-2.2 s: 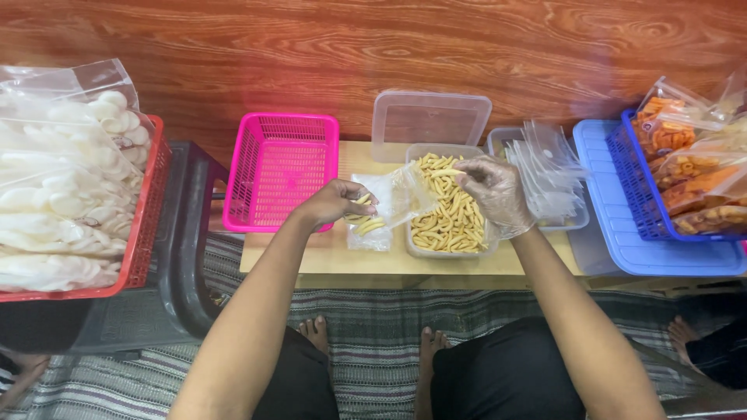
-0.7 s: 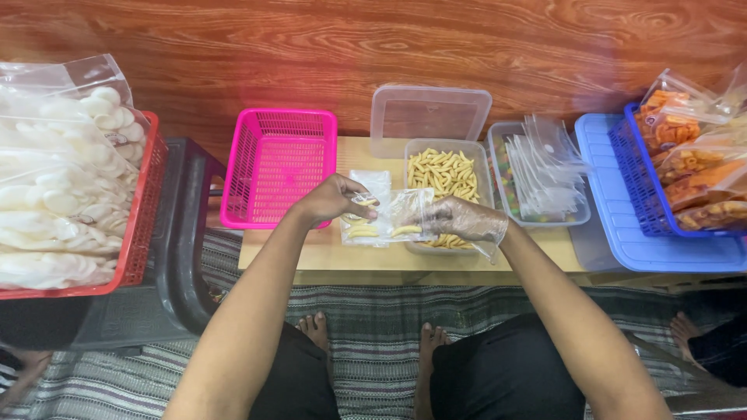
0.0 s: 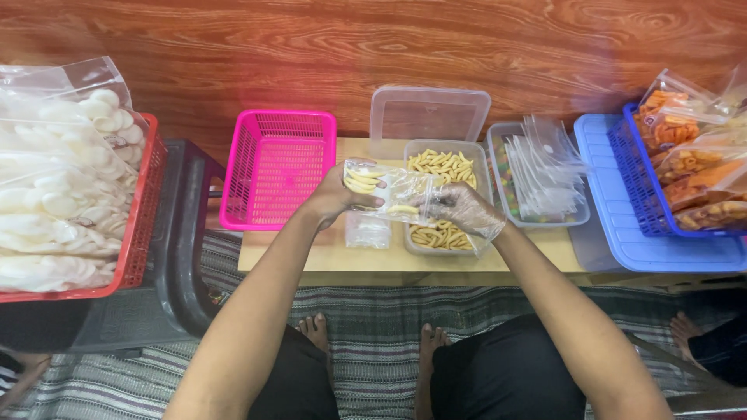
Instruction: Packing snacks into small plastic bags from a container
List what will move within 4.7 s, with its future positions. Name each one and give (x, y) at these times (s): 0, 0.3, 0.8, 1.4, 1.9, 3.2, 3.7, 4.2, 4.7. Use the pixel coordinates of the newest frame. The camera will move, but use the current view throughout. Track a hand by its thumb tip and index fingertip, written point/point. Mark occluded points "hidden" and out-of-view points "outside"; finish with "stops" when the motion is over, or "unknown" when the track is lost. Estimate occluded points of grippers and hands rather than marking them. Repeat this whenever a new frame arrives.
small clear zip bag of yellow snacks: (391, 191) (392, 195) (380, 169) (383, 173) (384, 174) (374, 165) (378, 165) stops
yellow snack stick: (403, 210) (399, 214) (396, 186) (397, 190) (399, 186) (382, 179) stops
left hand: (383, 208)/(373, 165) (383, 207)/(376, 170) (375, 175)/(360, 157) (375, 179)/(363, 160) (376, 177)/(365, 158) (362, 166)/(353, 156) (364, 164)/(358, 158) stops
right hand: (420, 214)/(414, 200) (420, 225)/(403, 206) (435, 191)/(423, 185) (411, 210)/(410, 197) (415, 206)/(415, 186) (438, 214)/(429, 195) (436, 201)/(431, 192) (454, 174)/(456, 163) (448, 178)/(450, 170)

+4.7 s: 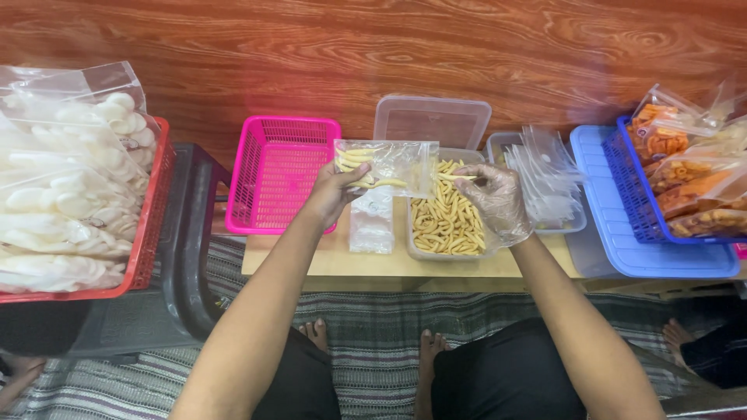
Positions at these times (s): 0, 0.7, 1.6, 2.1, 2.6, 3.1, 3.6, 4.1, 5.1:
small clear zip bag of yellow snacks: (386, 167) (392, 175) (397, 178) (392, 172) (389, 170) (393, 173) (393, 172) (397, 176) (381, 178)
yellow snack stick: (455, 177) (442, 181) (416, 185) (408, 179) (407, 176) (409, 177) (407, 177) (403, 182) hidden
left hand: (370, 167)/(364, 160) (375, 172)/(370, 166) (380, 178)/(378, 170) (373, 173)/(371, 162) (374, 174)/(371, 160) (375, 173)/(373, 160) (374, 173)/(372, 160) (379, 176)/(377, 164) (381, 190)/(365, 169)
right hand: (453, 183)/(455, 174) (442, 190)/(446, 179) (432, 190)/(435, 184) (436, 181)/(428, 177) (436, 193)/(433, 183) (435, 188)/(434, 177) (434, 192)/(431, 175) (429, 194)/(423, 179) (447, 210)/(442, 205)

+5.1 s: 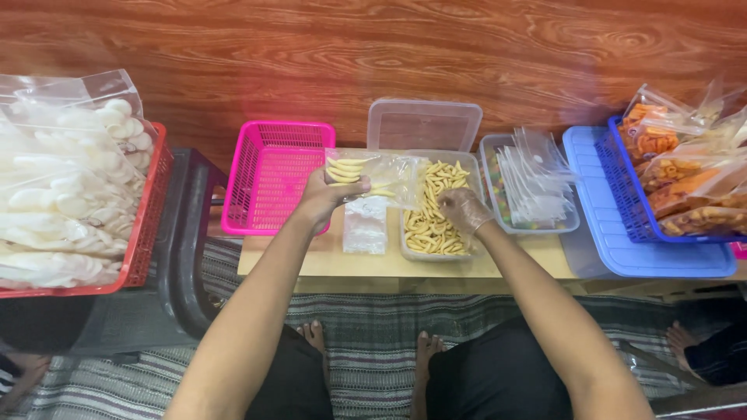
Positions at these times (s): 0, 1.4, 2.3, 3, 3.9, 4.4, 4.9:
small clear zip bag of yellow snacks: (372, 178) (377, 178) (386, 194) stops
yellow snack stick: hidden (428, 184) (412, 195) (403, 197) (399, 200) hidden hidden
left hand: (372, 190)/(357, 169) (372, 184)/(359, 166) (383, 208)/(379, 179) (388, 212)/(387, 185) (383, 210)/(382, 184) stops
right hand: (442, 210)/(436, 206) (434, 187)/(440, 175) (423, 204)/(429, 195) (411, 200)/(420, 196) (411, 214)/(410, 200) (410, 223)/(411, 211) (409, 227)/(415, 222)

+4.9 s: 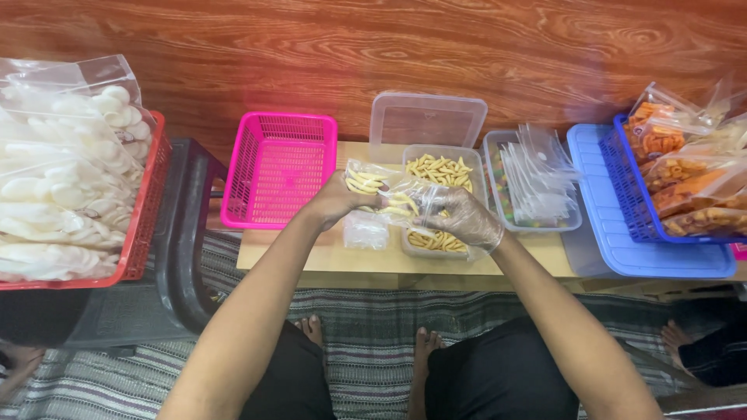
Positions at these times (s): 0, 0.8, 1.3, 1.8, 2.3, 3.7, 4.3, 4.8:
left hand: (388, 207)/(385, 184) (394, 203)/(389, 184) (394, 205)/(389, 187) (398, 203)/(392, 179) (392, 198)/(384, 174) (386, 193)/(377, 171) (392, 196)/(383, 178) (392, 193)/(383, 174)
right hand: (413, 224)/(419, 220) (408, 203)/(413, 197) (417, 215)/(417, 200) (421, 207)/(427, 199) (422, 202)/(416, 191) (438, 200)/(421, 184) (412, 208)/(406, 196) (409, 207)/(409, 190)

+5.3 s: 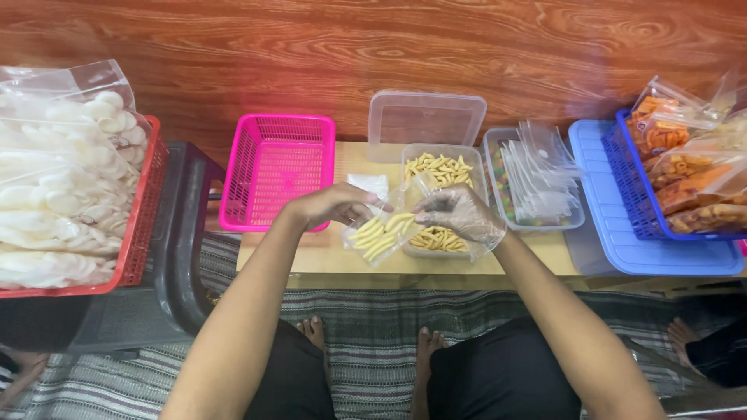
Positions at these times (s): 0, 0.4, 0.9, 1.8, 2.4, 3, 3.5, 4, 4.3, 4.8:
small clear zip bag of yellow snacks: (390, 222) (386, 221) (379, 217) (369, 219) (368, 219) (371, 222) (377, 223) (376, 225) (376, 230) (379, 232)
yellow snack stick: hidden hidden hidden hidden hidden (453, 181) (423, 189) (408, 206) (404, 212) (395, 216)
left hand: (377, 194)/(386, 206) (394, 231)/(392, 225) (389, 226)/(388, 221) (373, 219)/(373, 218) (375, 225)/(375, 212) (376, 227)/(379, 215) (382, 226)/(382, 216) (384, 235)/(391, 218) (385, 239)/(391, 221) (393, 226)/(397, 222)
right hand: (414, 223)/(413, 208) (405, 223)/(402, 205) (411, 215)/(407, 203) (435, 217)/(430, 193) (441, 212)/(440, 207) (457, 185)/(459, 173) (432, 189)/(436, 175) (419, 207)/(417, 196) (418, 213)/(416, 205) (411, 215)/(410, 205)

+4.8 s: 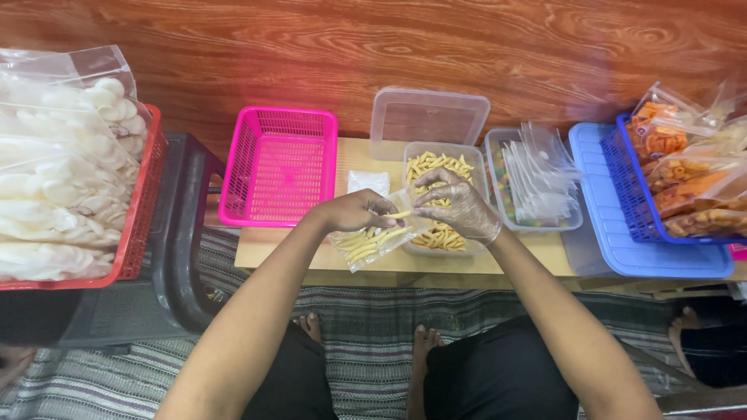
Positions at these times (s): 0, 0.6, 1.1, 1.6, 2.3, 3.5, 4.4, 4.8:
small clear zip bag of yellow snacks: (382, 230) (376, 227) (375, 225) (376, 227) (371, 224) (363, 221) (382, 219) (375, 219)
left hand: (396, 224)/(399, 221) (393, 215)/(395, 217) (392, 208)/(392, 214) (394, 214)/(396, 216) (380, 207)/(382, 204) (371, 212)/(368, 206) (391, 212)/(390, 208) (386, 212)/(384, 206)
right hand: (414, 214)/(414, 204) (425, 192)/(413, 199) (416, 200)/(408, 198) (411, 213)/(403, 206) (442, 185)/(437, 176) (436, 203)/(435, 201) (426, 190)/(422, 172) (429, 192)/(430, 191)

